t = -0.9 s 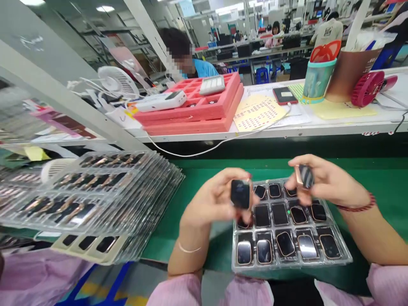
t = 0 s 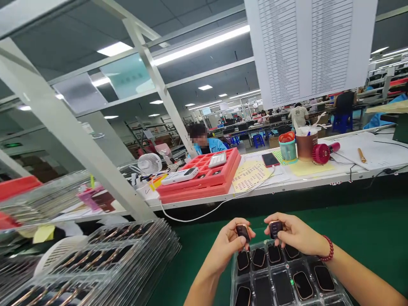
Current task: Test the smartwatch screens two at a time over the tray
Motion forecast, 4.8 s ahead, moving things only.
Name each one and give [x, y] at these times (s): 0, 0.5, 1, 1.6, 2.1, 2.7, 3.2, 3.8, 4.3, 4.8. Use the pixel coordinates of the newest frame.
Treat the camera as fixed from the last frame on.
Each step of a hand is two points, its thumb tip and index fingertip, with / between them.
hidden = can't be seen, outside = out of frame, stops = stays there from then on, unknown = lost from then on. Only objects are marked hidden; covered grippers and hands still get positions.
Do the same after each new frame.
rose-gold smartwatch with black screen: [243, 233] [239, 227] [252, 225] [266, 226] [275, 225] [264, 231] [265, 217] [261, 253] [263, 270] [266, 288]
rose-gold smartwatch with black screen: [275, 229] [277, 223] [285, 209] [298, 202] [295, 205] [290, 209] [281, 210] [279, 237] hidden hidden
rose-gold smartwatch with black screen: [324, 278] [324, 278] [324, 278] [324, 278] [324, 278] [324, 278] [324, 278] [324, 278] [324, 271] [303, 244]
left hand: [247, 236]/[247, 226] [250, 228]/[244, 217] [264, 222]/[253, 205] [279, 225]/[266, 207] [291, 222]/[274, 208] [274, 232]/[266, 216] [272, 225]/[268, 211] [261, 253]/[262, 248] [291, 278]/[290, 270] [311, 291]/[308, 281]
right hand: [277, 239]/[263, 225] [284, 232]/[267, 216] [293, 215]/[276, 195] [308, 213]/[292, 195] [304, 216]/[290, 196] [297, 219]/[285, 201] [285, 221]/[272, 204] [273, 243]/[270, 239] [310, 262]/[314, 262] [300, 245]/[308, 242]

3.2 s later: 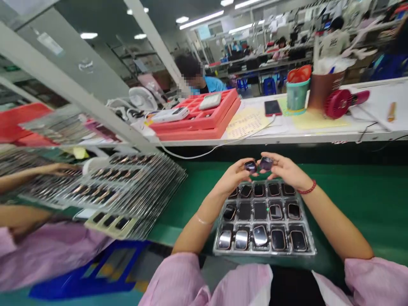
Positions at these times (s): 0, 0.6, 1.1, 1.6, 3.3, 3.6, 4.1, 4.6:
rose-gold smartwatch with black screen: [251, 167] [242, 192] [242, 202] [243, 213] stops
rose-gold smartwatch with black screen: [266, 163] [260, 183] hidden hidden [258, 210] stops
rose-gold smartwatch with black screen: [275, 212] [275, 212] [275, 212] hidden [260, 175] [259, 173] [257, 172] [254, 175]
rose-gold smartwatch with black screen: [293, 210] [293, 210] [292, 211] [280, 192] [270, 172] [267, 170] [266, 171] [268, 174]
left hand: [253, 174]/[253, 162] [242, 192]/[244, 189] [263, 211]/[265, 206] [276, 221]/[276, 215] [262, 182]/[265, 170] [257, 175]/[261, 164] [255, 171]/[258, 165] [256, 176]/[259, 170]
right hand: [267, 173]/[258, 156] [253, 187]/[252, 184] [282, 204]/[286, 204] [277, 192]/[285, 191] [267, 178]/[265, 170] [267, 172]/[264, 162] [264, 174]/[264, 166] [264, 173]/[263, 169]

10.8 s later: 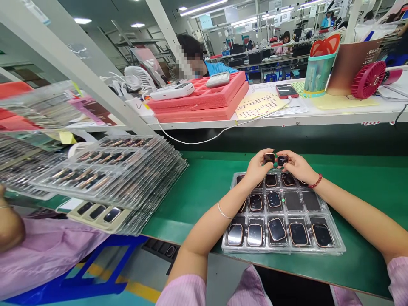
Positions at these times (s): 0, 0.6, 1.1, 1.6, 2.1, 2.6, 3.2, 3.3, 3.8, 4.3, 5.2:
left hand: [273, 165]/[274, 152] [270, 168]/[274, 152] [268, 169]/[274, 153] [272, 166]/[275, 155] [273, 166]/[274, 156] [275, 157]/[274, 159] [274, 161]/[276, 154] [274, 163]/[275, 155] [274, 161]/[274, 158] [274, 167]/[275, 160] [275, 167]/[274, 155]

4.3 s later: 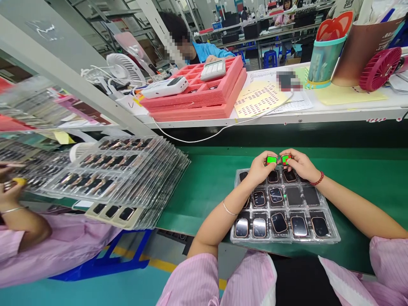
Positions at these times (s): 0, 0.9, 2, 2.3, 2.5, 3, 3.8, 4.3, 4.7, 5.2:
rose-gold smartwatch with black screen: [286, 159] [287, 159] [284, 159] [284, 159] [286, 155] [290, 150] [286, 159] stops
left hand: [276, 165]/[277, 157] [276, 165]/[276, 152] [275, 163]/[275, 152] [275, 165]/[274, 149] [279, 165]/[273, 148] [266, 145]/[277, 154] [275, 163]/[276, 148] [275, 163]/[277, 153] stops
right hand: [284, 162]/[280, 156] [282, 165]/[280, 156] [284, 165]/[277, 155] [284, 166]/[277, 151] [282, 165]/[280, 147] [294, 143]/[282, 154] [282, 166]/[279, 157] [283, 166]/[279, 158] [282, 166]/[278, 159] [283, 162]/[279, 156]

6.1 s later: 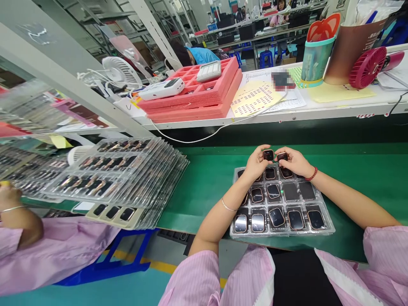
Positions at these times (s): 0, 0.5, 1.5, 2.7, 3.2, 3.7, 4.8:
rose-gold smartwatch with black screen: [268, 156] [269, 153] [269, 152] [253, 177] [228, 180] [268, 158] [271, 159]
rose-gold smartwatch with black screen: [282, 157] [282, 156] [324, 262] hidden [322, 166] [283, 156] [282, 158]
left hand: [270, 163]/[271, 148] [272, 163]/[270, 147] [271, 160]/[271, 146] [256, 198]/[264, 162] [236, 160]/[242, 144] [271, 164]/[272, 154] [273, 160]/[271, 150]

